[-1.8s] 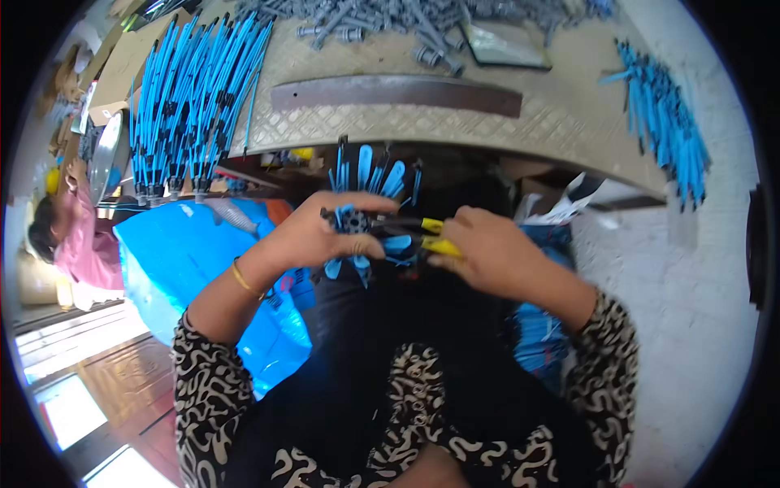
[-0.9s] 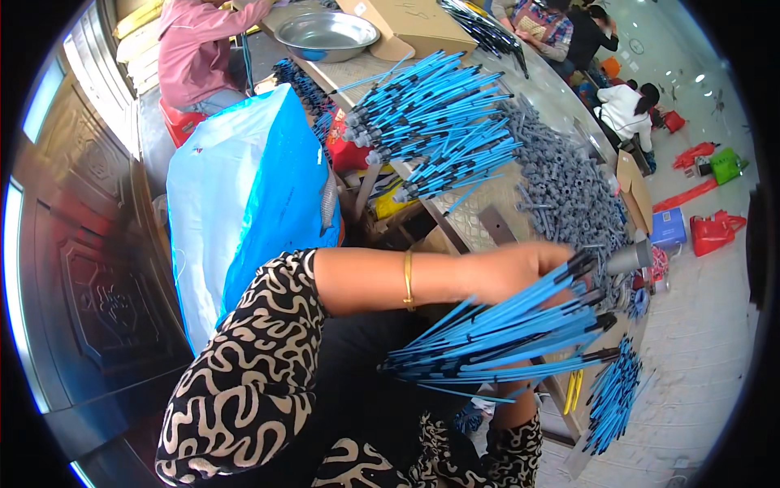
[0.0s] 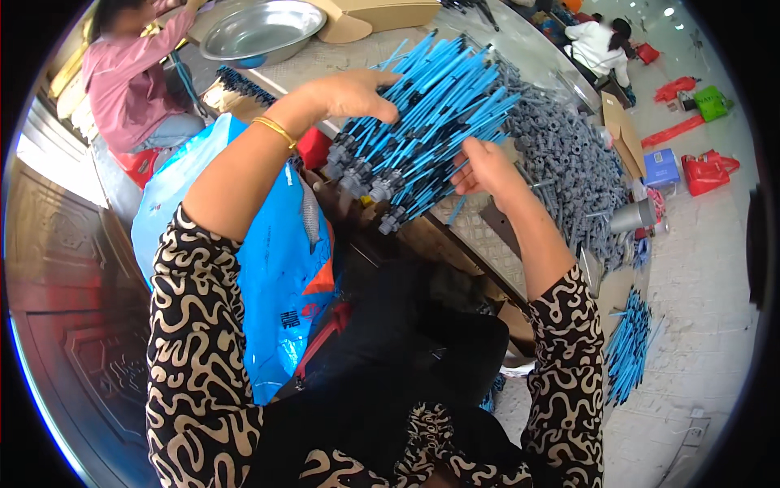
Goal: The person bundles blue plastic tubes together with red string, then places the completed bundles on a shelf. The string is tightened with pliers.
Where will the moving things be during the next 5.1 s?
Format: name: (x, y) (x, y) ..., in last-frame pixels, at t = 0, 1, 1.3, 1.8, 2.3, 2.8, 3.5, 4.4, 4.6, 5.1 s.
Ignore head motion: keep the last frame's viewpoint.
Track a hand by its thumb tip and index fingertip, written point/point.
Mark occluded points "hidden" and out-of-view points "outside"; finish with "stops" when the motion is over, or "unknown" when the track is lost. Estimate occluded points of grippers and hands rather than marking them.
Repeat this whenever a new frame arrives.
large bundle of blue tubes: (427, 122) (423, 116) (423, 116) (423, 116) (423, 116) (423, 116) (423, 116) (442, 134) (470, 120) (535, 70)
strand of red string: hidden hidden hidden outside (564, 477) (557, 287) (581, 156) (454, 123) (483, 120) (503, 130)
left hand: (396, 122)/(398, 81) (449, 270)/(448, 225) (531, 314)/(536, 310) (559, 326)/(561, 317) (538, 365)/(544, 354) (640, 187)/(633, 166) (434, 36)/(437, 51) (407, 112)/(416, 124) (410, 79)/(427, 94) outside/(484, 6)
right hand: (462, 135)/(459, 163) (527, 285)/(537, 266) outside outside (490, 375)/(486, 369) (498, 376)/(506, 363) (658, 263)/(652, 247) (482, 153)/(462, 148) (526, 142)/(507, 133) (600, 98)/(579, 81)

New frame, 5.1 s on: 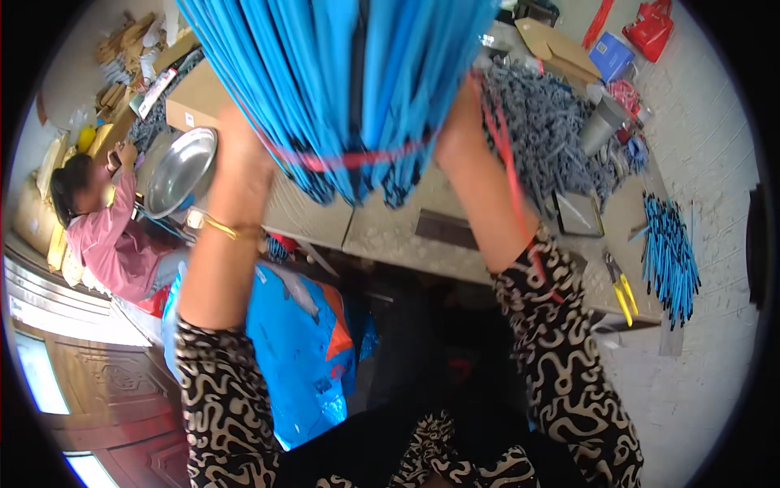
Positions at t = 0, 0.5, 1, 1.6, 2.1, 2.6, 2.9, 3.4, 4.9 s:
large bundle of blue tubes: (347, 85) (374, 198) (367, 207) (436, 227) (469, 339) (466, 323) (473, 320) (478, 312) (470, 347)
strand of red string: (360, 159) (528, 212) (517, 202) (336, 243) (442, 265) (433, 326) (442, 321) (418, 350) (470, 249)
left hand: (255, 74)/(280, 64) (303, 96)/(310, 96) unknown
right hand: (429, 53)/(403, 53) (423, 94)/(400, 99) (424, 95)/(405, 98) (398, 166)/(396, 187) (448, 277)/(448, 293) (443, 327)/(444, 337) (451, 331)/(452, 339) (441, 346)/(437, 363) (586, 221)/(567, 233)

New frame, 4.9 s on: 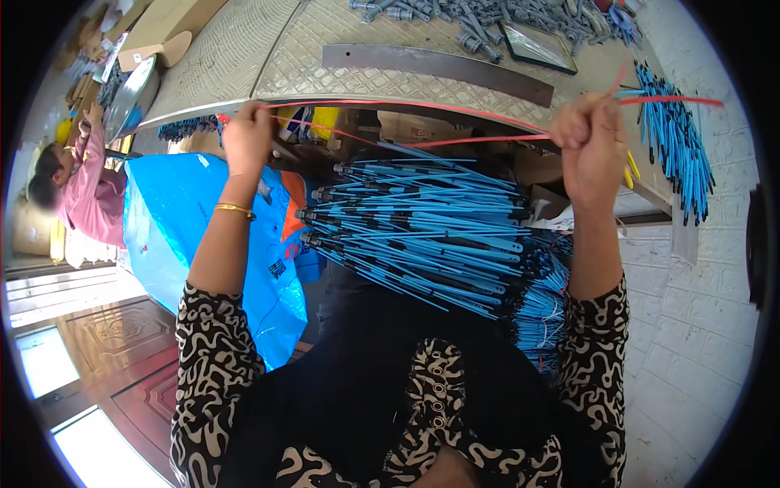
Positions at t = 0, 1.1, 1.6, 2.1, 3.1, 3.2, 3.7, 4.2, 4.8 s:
large bundle of blue tubes: (420, 232) (420, 232) (420, 232) (420, 232) (431, 238) (429, 238) (403, 241) (413, 255) (411, 246)
strand of red string: (439, 122) (471, 379) (429, 187) (514, 284) (425, 221) (432, 224) (421, 293) (364, 324) (390, 250)
left hand: (265, 109)/(262, 112) (490, 330)/(573, 222) (215, 76)/(281, 44) (330, 271)/(350, 276) (413, 239)/(423, 236) (415, 232)/(431, 228) (433, 191)/(458, 169) (384, 217)/(376, 210) (382, 225)/(361, 222)
right hand: (609, 101)/(581, 112) (391, 359)/(362, 282) (557, 385)/(561, 288) (699, 318)/(687, 328) (441, 183)/(442, 203) (448, 185)/(443, 207) (420, 269)/(431, 257) (370, 303)/(376, 298) (389, 238)/(397, 235)

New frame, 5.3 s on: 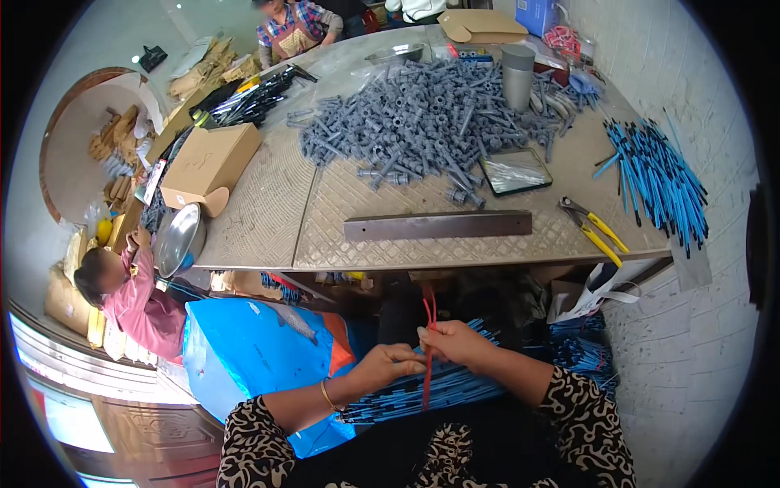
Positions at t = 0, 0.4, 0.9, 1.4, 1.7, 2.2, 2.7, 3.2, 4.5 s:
large bundle of blue tubes: (427, 381) (431, 381) (431, 373) (431, 374) (430, 370) (425, 359) (415, 346) (417, 345) (415, 332)
strand of red string: (429, 348) (416, 344) (394, 375) (402, 368) (411, 338) (392, 350) (406, 351) (409, 345) (403, 333)
left hand: (421, 369)/(425, 363) (409, 377)/(407, 374) (400, 358)/(400, 357) (407, 364)/(401, 365) (406, 356)/(405, 360) (392, 297)/(388, 318) (405, 326)/(394, 322) (419, 312)/(424, 320) (409, 284)/(408, 281)
right hand: (418, 335)/(421, 350) (406, 323)/(409, 336) (411, 371)/(400, 357) (410, 357)/(407, 346) (421, 334)/(414, 340) (406, 376)/(407, 383) (433, 385)/(439, 384) (435, 374)/(437, 375) (438, 354)/(440, 363)

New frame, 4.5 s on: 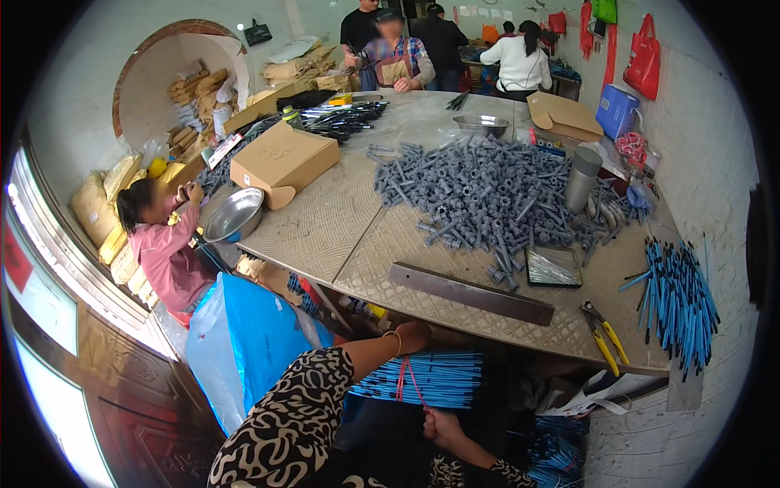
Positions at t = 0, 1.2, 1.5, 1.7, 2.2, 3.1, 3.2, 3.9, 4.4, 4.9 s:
large bundle of blue tubes: (417, 379) (441, 410) (433, 432) (433, 428) (420, 431) (424, 418) (421, 416) (423, 419) (432, 418) (430, 415)
strand of red string: (406, 377) (445, 386) (442, 404) (439, 416) (420, 412) (412, 416) (409, 414) (395, 416) (402, 416) (410, 416)
left hand: (428, 336)/(427, 333) (449, 406)/(443, 404) (440, 443)/(436, 438) (437, 430)/(428, 433) (424, 429)/(421, 437) (420, 392)/(417, 404) (418, 393)/(413, 404) (394, 398)/(390, 409) (391, 392)/(384, 404) (415, 397)/(419, 401)
right hand: (430, 406)/(428, 414) (442, 372)/(447, 367) (435, 391)/(444, 391) (438, 384)/(445, 387) (414, 401)/(421, 393) (435, 416)/(439, 419) (433, 417)/(437, 419) (409, 361)/(403, 369) (406, 428)/(407, 435) (410, 401)/(411, 405)

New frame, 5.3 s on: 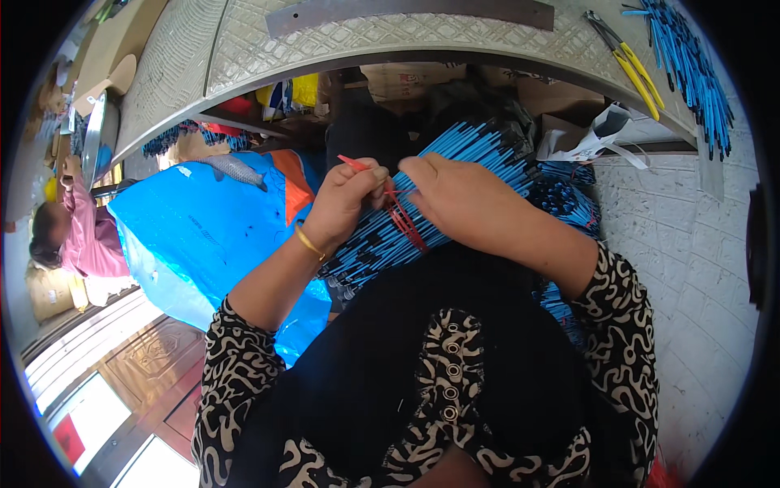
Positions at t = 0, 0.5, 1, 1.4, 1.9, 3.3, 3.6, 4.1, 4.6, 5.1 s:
large bundle of blue tubes: (427, 205) (418, 207) (413, 187) (405, 198) (405, 194) (416, 203) (412, 200) (413, 205) (420, 204) (450, 197)
strand of red string: (400, 216) (383, 193) (379, 187) (394, 216) (390, 209) (402, 210) (405, 209) (394, 205) (409, 207) hidden
left hand: (382, 170)/(381, 190) (377, 175)/(375, 194) (364, 170)/(369, 188) (377, 186)/(376, 202) (382, 170)/(383, 188) (397, 163)/(388, 185) (394, 158)/(385, 179) (390, 156)/(383, 176) (392, 158)/(385, 179) (440, 220)/(432, 202)
right hand: (417, 191)/(427, 186) (392, 221)/(408, 220) (385, 191)/(399, 183) (397, 213)/(414, 206) (405, 209)/(408, 211) (414, 219)/(426, 212) (452, 213)/(454, 205) (400, 186)/(405, 197) (436, 201)/(442, 213) (432, 190)/(430, 201)

